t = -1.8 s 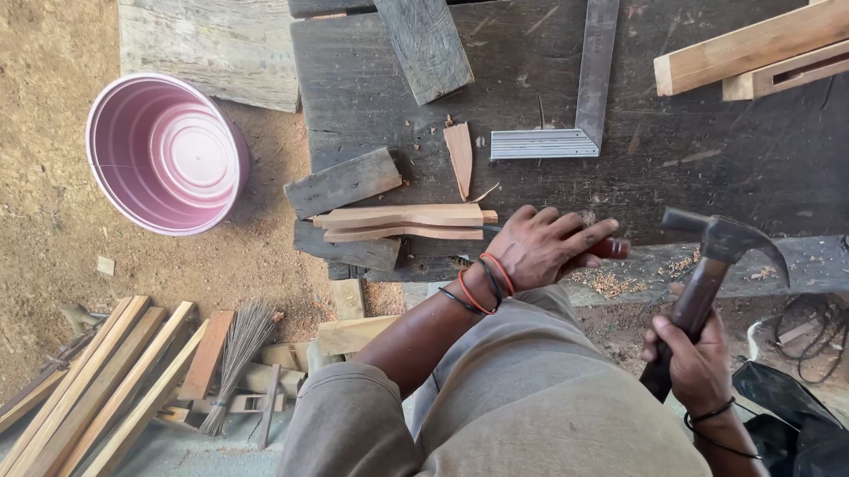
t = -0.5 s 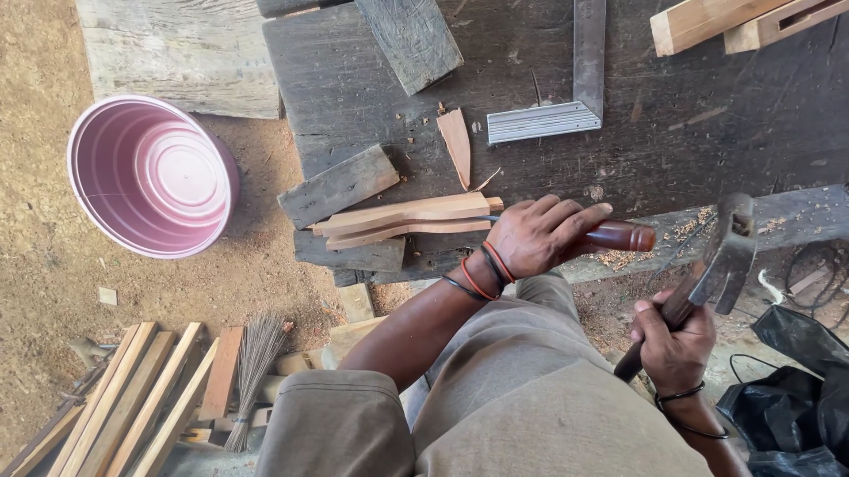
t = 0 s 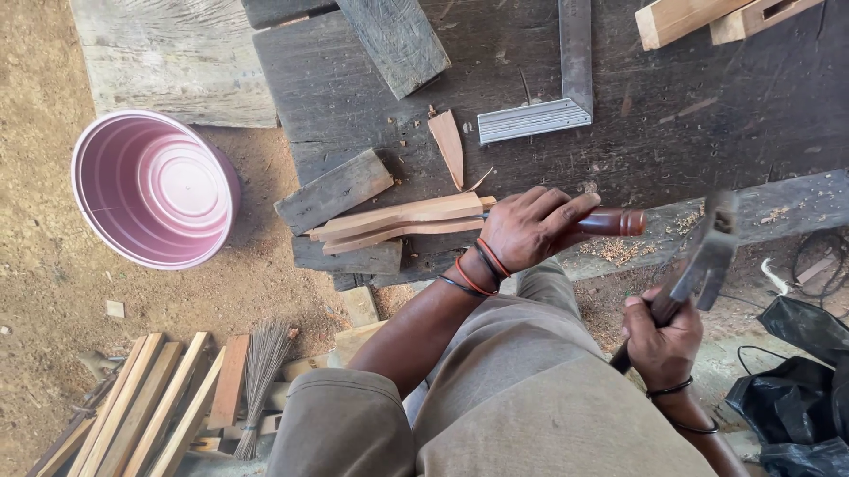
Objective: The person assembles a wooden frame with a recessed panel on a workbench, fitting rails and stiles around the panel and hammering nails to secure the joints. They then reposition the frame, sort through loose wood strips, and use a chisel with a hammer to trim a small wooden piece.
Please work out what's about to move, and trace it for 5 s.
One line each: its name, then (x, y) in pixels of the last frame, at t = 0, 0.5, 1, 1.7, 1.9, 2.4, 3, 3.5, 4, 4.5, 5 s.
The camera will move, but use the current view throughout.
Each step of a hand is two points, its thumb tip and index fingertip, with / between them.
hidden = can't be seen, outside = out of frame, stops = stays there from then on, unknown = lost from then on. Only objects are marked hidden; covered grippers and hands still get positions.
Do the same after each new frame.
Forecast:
claw hammer with dark handle: (687, 281) (649, 279) (644, 274) (635, 269) (685, 268) (687, 265) (636, 258) (678, 256) (696, 257) (619, 263) (621, 251)
chisel with red-brown handle: (561, 221) (554, 222) (551, 220) (547, 213) (544, 216) (544, 211) (532, 212) (529, 208) (529, 205) (523, 211) (526, 204)
left hand: (587, 237)/(598, 193) (586, 242)/(595, 197) (582, 238)/(591, 194) (578, 232)/(584, 192) (576, 228)/(581, 192) (575, 225)/(581, 193) (567, 222)/(571, 189) (566, 222)/(568, 188) stops
right hand: (629, 300)/(644, 297) (620, 302)/(634, 299) (611, 300)/(624, 295) (607, 297)/(616, 292) (627, 286)/(641, 281) (616, 290)/(625, 287) (609, 283)/(617, 279) (623, 278)/(636, 274) (616, 278)/(629, 273) (604, 287)/(609, 284) (592, 285)/(602, 280)

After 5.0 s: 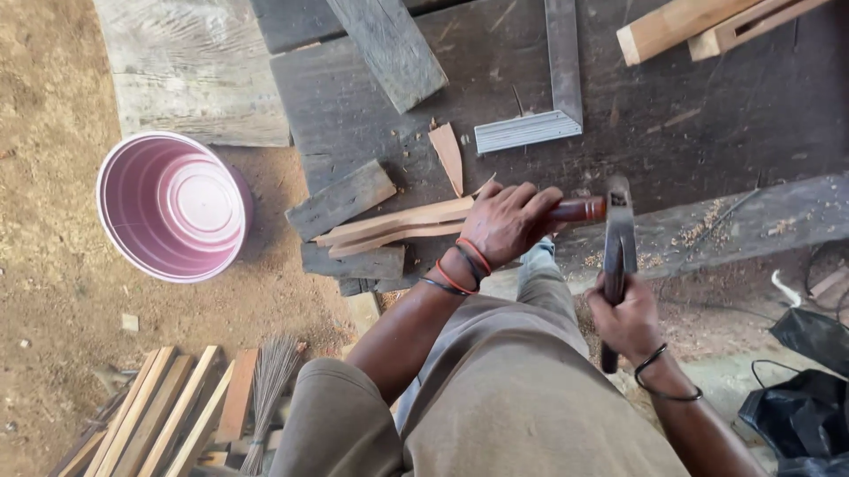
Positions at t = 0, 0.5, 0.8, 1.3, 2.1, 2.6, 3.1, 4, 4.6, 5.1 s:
claw hammer with dark handle: (617, 262) (620, 261) (662, 263) (615, 255) (701, 249) (623, 251) (618, 241) (663, 216) (673, 216) (620, 253)
chisel with red-brown handle: (523, 216) (521, 218) (522, 218) (518, 218) (524, 212) (523, 212) (494, 231) (520, 236) stops
left hand: (559, 228)/(556, 200) (558, 227)/(556, 198) (559, 223)/(558, 195) (550, 219)/(553, 192) (557, 214)/(561, 187) (556, 214)/(559, 188) (521, 242)/(513, 210) (555, 253)/(565, 205) (555, 241)/(566, 193) (555, 238)/(562, 194)
right hand: (590, 296)/(599, 291) (594, 291)/(601, 285) (608, 287)/(618, 286) (588, 283)/(594, 281) (630, 269)/(638, 262) (606, 277)/(616, 274) (592, 267)/(602, 263) (633, 241)/(644, 238) (679, 233)/(651, 246) (644, 286)/(628, 285)

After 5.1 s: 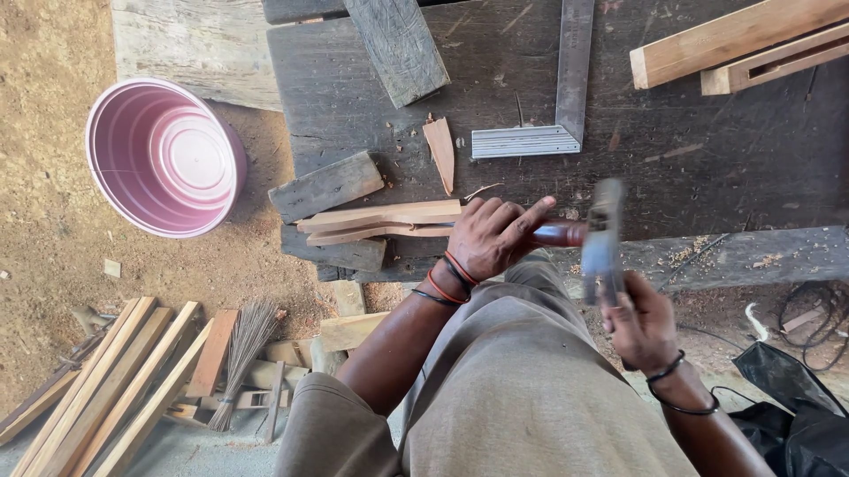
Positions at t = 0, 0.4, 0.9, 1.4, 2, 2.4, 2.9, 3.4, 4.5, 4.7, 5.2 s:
claw hammer with dark handle: (605, 262) (602, 261) (600, 260) (639, 251) (592, 258) (613, 258) (580, 256) (639, 261) (644, 247) (585, 247) (641, 250)
chisel with red-brown handle: (504, 231) (504, 233) (502, 228) (500, 223) (497, 223) (495, 223) (490, 222) (491, 223) (490, 215) stops
left hand: (540, 241)/(551, 197) (537, 240)/(549, 196) (536, 237)/(547, 192) (537, 237)/(543, 192) (532, 232)/(537, 204) (535, 232)/(536, 205) (529, 232)/(533, 204) (532, 229)/(534, 197) (533, 225)/(531, 192) stops
right hand: (624, 299)/(609, 295) (609, 295)/(596, 287) (603, 290)/(589, 285) (631, 283)/(602, 280) (596, 289)/(580, 284) (605, 287)/(586, 283) (583, 287)/(571, 284) (619, 281)/(591, 278) (622, 265)/(593, 269) (593, 269)/(575, 273) (626, 266)/(591, 269)

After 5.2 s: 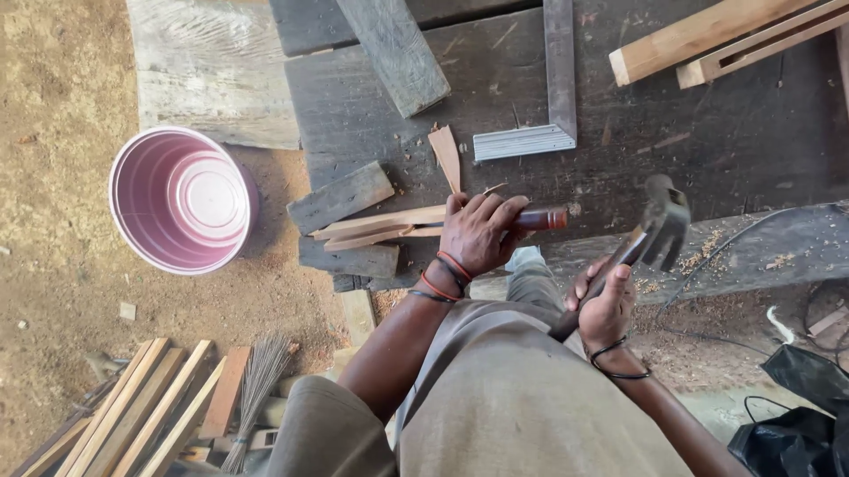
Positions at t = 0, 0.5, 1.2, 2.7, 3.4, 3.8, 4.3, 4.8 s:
claw hammer with dark handle: (634, 252) (579, 262) (580, 259) (545, 271) (574, 274) (589, 266) (597, 266) (619, 266)
chisel with red-brown handle: (486, 223) (486, 227) (488, 226) (428, 242) (512, 245) (516, 242) (495, 235) (497, 238)
left hand: (526, 230)/(524, 198) (530, 230)/(524, 201) (529, 237)/(524, 211) (469, 247)/(444, 225) (547, 271)/(555, 230) (552, 266)/(559, 224) (538, 260)/(538, 218) (543, 268)/(539, 227)
right hand: (621, 268)/(588, 273) (580, 276)/(568, 292) (568, 286)/(566, 282) (533, 298)/(533, 295) (553, 291)/(555, 290) (567, 282)/(570, 280) (573, 282)/(575, 279) (615, 289)/(594, 284)

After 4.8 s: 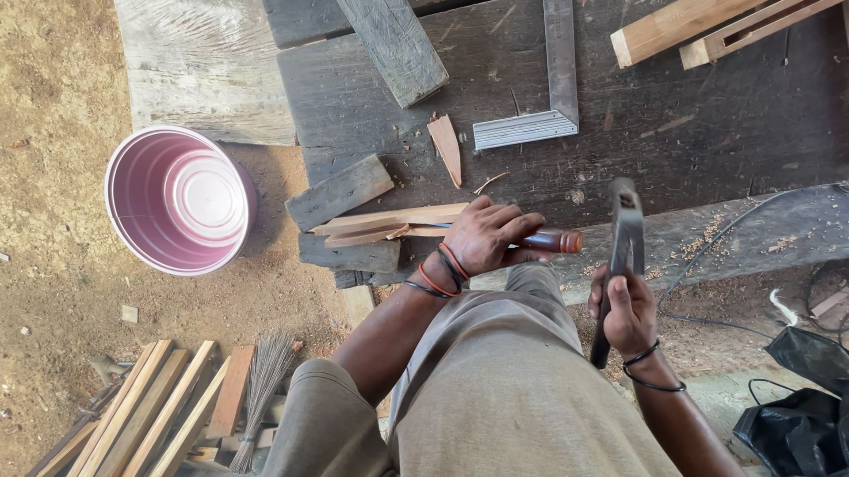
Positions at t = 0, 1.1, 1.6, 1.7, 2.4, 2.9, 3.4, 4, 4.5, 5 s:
claw hammer with dark handle: (622, 258) (631, 276) (588, 269) (603, 265) (585, 260) (631, 261) (631, 261) (585, 259) (588, 262) (633, 267)
left hand: (546, 262)/(541, 221) (545, 260)/(537, 222) (542, 253)/(537, 215) (543, 252)/(536, 215) (541, 245)/(533, 208) (541, 243)/(532, 207) (539, 236)/(531, 207) (536, 237)/(530, 209) (530, 248)/(528, 212) (514, 249)/(511, 218)
right hand: (619, 282)/(598, 277) (592, 302)/(584, 301) (581, 289)/(577, 290) (592, 286)/(588, 286) (569, 285)/(579, 278) (588, 275)/(596, 273) (583, 278)/(589, 274) (569, 288)/(575, 284) (559, 289)/(568, 288) (595, 279)/(605, 283)

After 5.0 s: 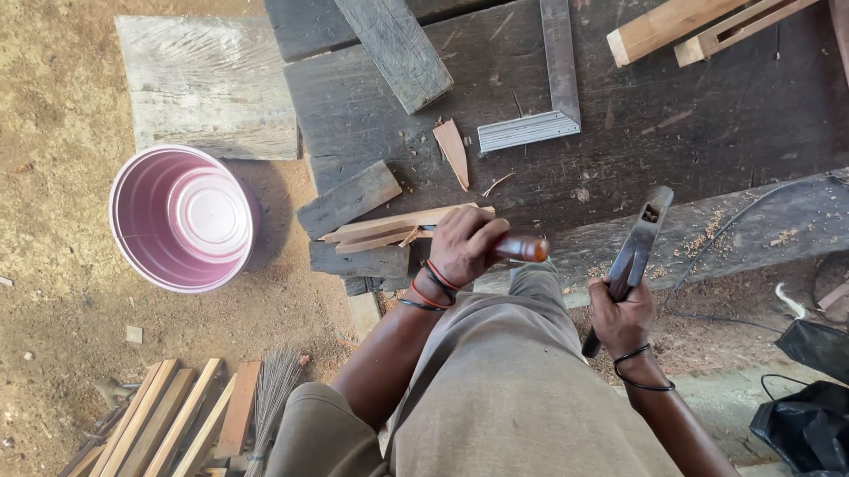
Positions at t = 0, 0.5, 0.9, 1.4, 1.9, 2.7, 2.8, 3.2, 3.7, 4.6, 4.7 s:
claw hammer with dark handle: (630, 265) (634, 263) (584, 269) (588, 266) (590, 269) (581, 266) (604, 261) (603, 236) (628, 191) (645, 198) (645, 198)
chisel with red-brown handle: (483, 240) (497, 232) (494, 229) (496, 229) (495, 233) (492, 230) (492, 232) (491, 236) (359, 261) (360, 270) (331, 276)
small curved grooved wooden piece: (405, 228) (405, 228) (405, 228) (405, 228) (405, 228) (405, 228) (405, 228) (405, 228) (405, 228) (417, 244) (419, 244)
left hand: (512, 251)/(508, 220) (526, 242)/(539, 212) (528, 238)/(538, 203) (532, 238)/(541, 203) (529, 241)/(539, 205) (527, 237)/(537, 203) (526, 237)/(535, 203) (520, 243)/(527, 211) (386, 236)/(386, 244) (381, 255)/(366, 251) (358, 258)/(337, 254)
right hand: (594, 279)/(604, 282) (595, 277)/(604, 283) (569, 293)/(575, 296) (566, 295)/(575, 299) (572, 290)/(579, 293) (565, 293)/(572, 289) (574, 282)/(584, 283) (592, 257)/(605, 258) (602, 207)/(627, 177) (473, 243)/(468, 215) (475, 242)/(470, 211)

